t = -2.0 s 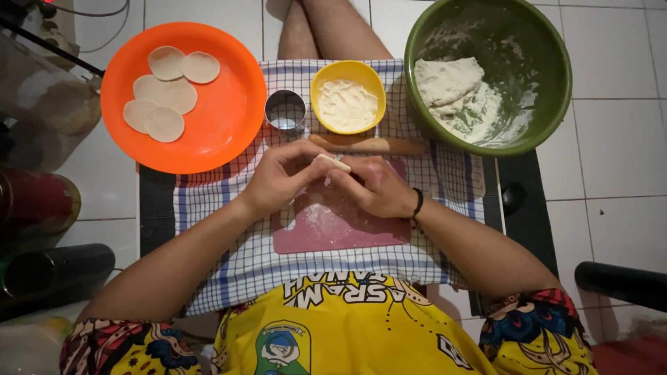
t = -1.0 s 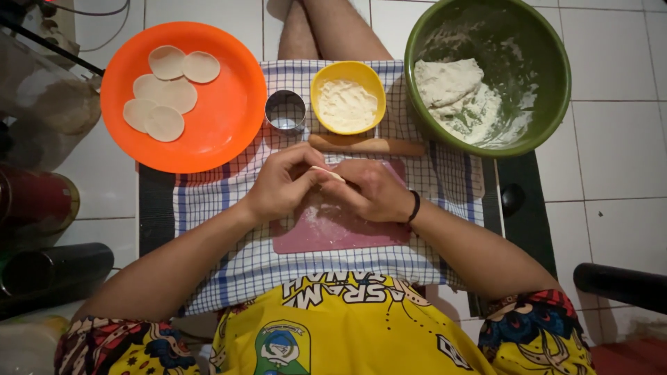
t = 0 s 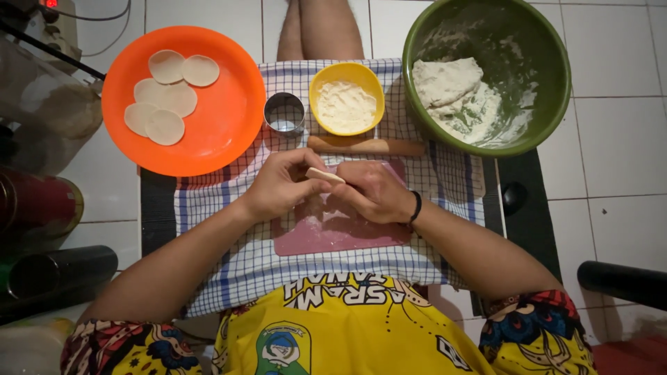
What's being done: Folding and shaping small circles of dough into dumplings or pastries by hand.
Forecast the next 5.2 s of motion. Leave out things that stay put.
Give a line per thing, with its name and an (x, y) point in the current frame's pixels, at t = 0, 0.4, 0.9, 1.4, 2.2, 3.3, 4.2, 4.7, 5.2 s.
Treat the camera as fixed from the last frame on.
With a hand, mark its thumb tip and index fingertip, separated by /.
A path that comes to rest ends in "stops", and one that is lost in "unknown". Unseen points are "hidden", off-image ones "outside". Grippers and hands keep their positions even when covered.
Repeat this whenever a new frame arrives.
small flat piece of dough: (325, 176) (328, 174) (330, 180) (334, 180) (339, 181) (332, 186) (327, 179) (336, 191) (343, 159)
left hand: (330, 192)/(325, 177) (328, 182)/(329, 175) (331, 182)/(333, 178) (330, 180)/(333, 178) (328, 175)/(329, 195) (325, 171)/(330, 184) (324, 181)/(328, 176) (329, 181)/(327, 173) (340, 180)/(338, 151)
right hand: (334, 185)/(346, 194) (332, 184)/(346, 194) (329, 188)/(345, 199) (328, 190)/(349, 199) (330, 186)/(351, 202) (328, 195)/(349, 212) (331, 189)/(328, 199) (322, 198)/(338, 209) (329, 172)/(343, 193)

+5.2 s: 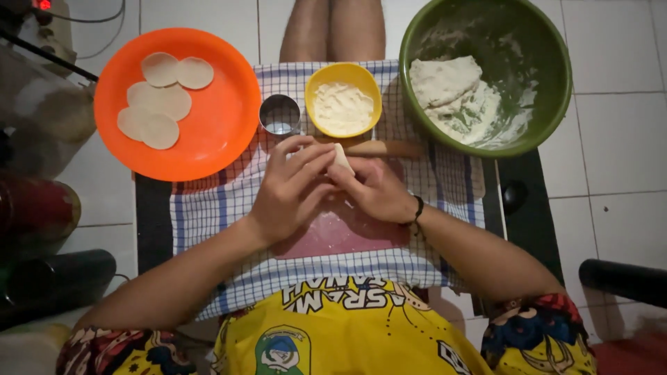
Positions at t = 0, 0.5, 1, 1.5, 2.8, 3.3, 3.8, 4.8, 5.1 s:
small flat piece of dough: (341, 159) (337, 165) (331, 180) (328, 176) (339, 169) (337, 165) (332, 167) (340, 181) (340, 181)
left hand: (338, 181)/(336, 151) (334, 182)/(340, 157) (331, 186)/(341, 170) (331, 184)/(339, 162) (339, 193)/(338, 162) (335, 176)/(336, 153) (335, 168)/(337, 155) (337, 182)/(337, 176) (328, 175)/(337, 175)
right hand: (327, 172)/(342, 194) (326, 179)/(341, 197) (324, 188)/(342, 203) (322, 189)/(338, 199) (337, 175)/(339, 154) (340, 171)/(339, 153) (337, 165)/(334, 157) (329, 190)/(332, 188) (328, 186)/(323, 182)

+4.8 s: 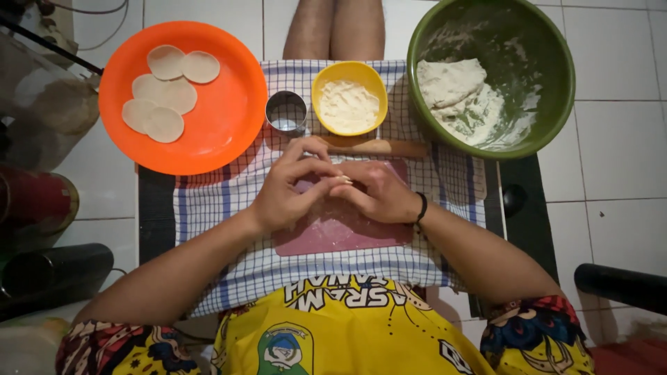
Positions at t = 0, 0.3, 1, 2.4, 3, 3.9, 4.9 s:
small flat piece of dough: (343, 179) (343, 179) (333, 184) (339, 175) (334, 180) (335, 187) (330, 186)
left hand: (340, 181)/(340, 174) (332, 173)/(341, 174) (331, 167)/(338, 168) (335, 172)/(323, 169) (332, 186)/(317, 201) (333, 179)/(333, 205) (329, 173)/(317, 203)
right hand: (332, 189)/(335, 186) (331, 184)/(326, 180) (326, 195)/(326, 190) (335, 176)/(328, 137) (335, 177)/(333, 191) (343, 172)/(350, 198) (335, 173)/(348, 201)

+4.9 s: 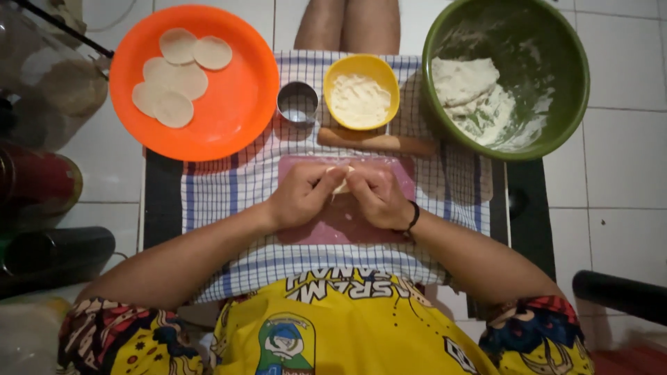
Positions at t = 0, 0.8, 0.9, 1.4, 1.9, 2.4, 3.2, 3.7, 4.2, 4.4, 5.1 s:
small flat piece of dough: (341, 180) (340, 185) (341, 187) (352, 167) (352, 168) (346, 176) (350, 179) (346, 175) (342, 193) (336, 192) (337, 179)
left hand: (340, 167)/(327, 197) (341, 168)/(321, 205) (338, 167)/(319, 204) (341, 168)/(332, 197) (342, 160)/(333, 195) (342, 161)/(325, 191) (345, 166)/(338, 191) (341, 162)/(333, 190) (350, 173)/(337, 203) (346, 170)/(330, 199) (331, 154)/(325, 188)
right hand: (347, 168)/(358, 196) (347, 173)/(361, 198) (344, 177)/(362, 203) (347, 177)/(357, 194) (340, 179)/(354, 199) (337, 185)/(354, 203) (344, 183)/(359, 204) (340, 185)/(353, 203) (335, 197)/(345, 209) (343, 191)/(351, 208) (335, 194)/(356, 207)

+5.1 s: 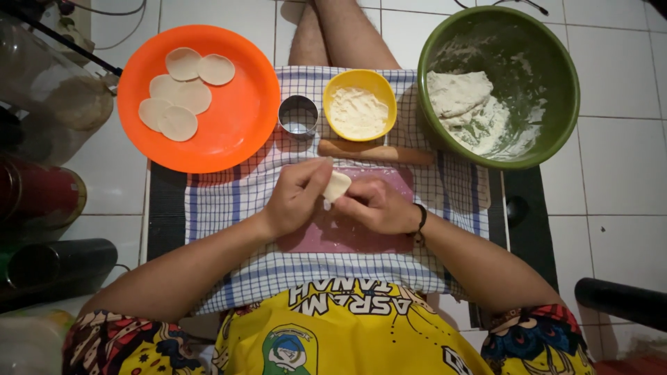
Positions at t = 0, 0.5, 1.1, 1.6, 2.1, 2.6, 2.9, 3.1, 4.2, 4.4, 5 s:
small flat piece of dough: (336, 186) (341, 202) (347, 184) (349, 197) (343, 187) (342, 187) (343, 188) (343, 191) (346, 194) (347, 191) (345, 184)
left hand: (329, 162)/(324, 196) (350, 186)/(338, 206) (345, 179)/(329, 200) (354, 205)/(335, 223) (349, 189)/(332, 210) (350, 189)/(333, 212) (348, 189)/(331, 213) (342, 179)/(328, 210) (340, 183)/(327, 211) (337, 179)/(326, 211) (339, 171)/(326, 201)
right hand: (334, 202)/(355, 214) (343, 202)/(356, 215) (345, 197)/(360, 216) (350, 203)/(369, 219) (350, 191)/(361, 213) (347, 192)/(353, 209) (349, 195)/(359, 212) (346, 197)/(357, 212) (340, 207)/(356, 218) (343, 200)/(359, 217) (341, 192)/(360, 211)

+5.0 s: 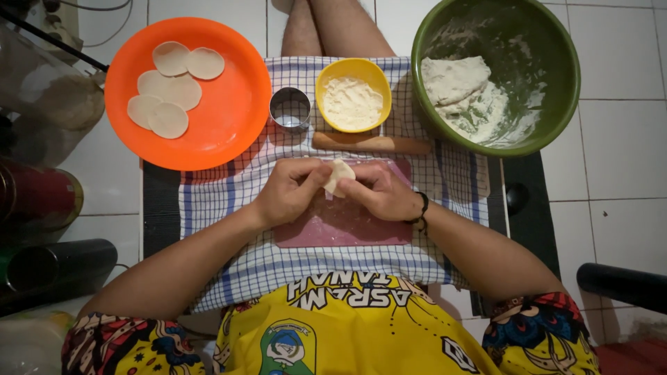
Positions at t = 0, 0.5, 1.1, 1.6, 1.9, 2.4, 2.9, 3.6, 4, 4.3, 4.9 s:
left hand: (332, 164)/(320, 196) (324, 158)/(330, 181) (335, 172)/(327, 185) (339, 172)/(336, 180) (336, 170)/(337, 176) (330, 159)/(333, 165) (325, 160)/(332, 165) (331, 170)/(331, 182) (338, 186)/(337, 159) (339, 185)/(336, 155) (344, 191)/(344, 143)
right hand: (336, 186)/(356, 204) (338, 183)/(360, 205) (333, 185)/(345, 202) (329, 188)/(344, 201) (330, 188)/(342, 202) (329, 184)/(341, 198) (338, 177)/(350, 197) (332, 182)/(354, 201) (341, 171)/(360, 196) (340, 166)/(360, 197) (342, 171)/(360, 189)

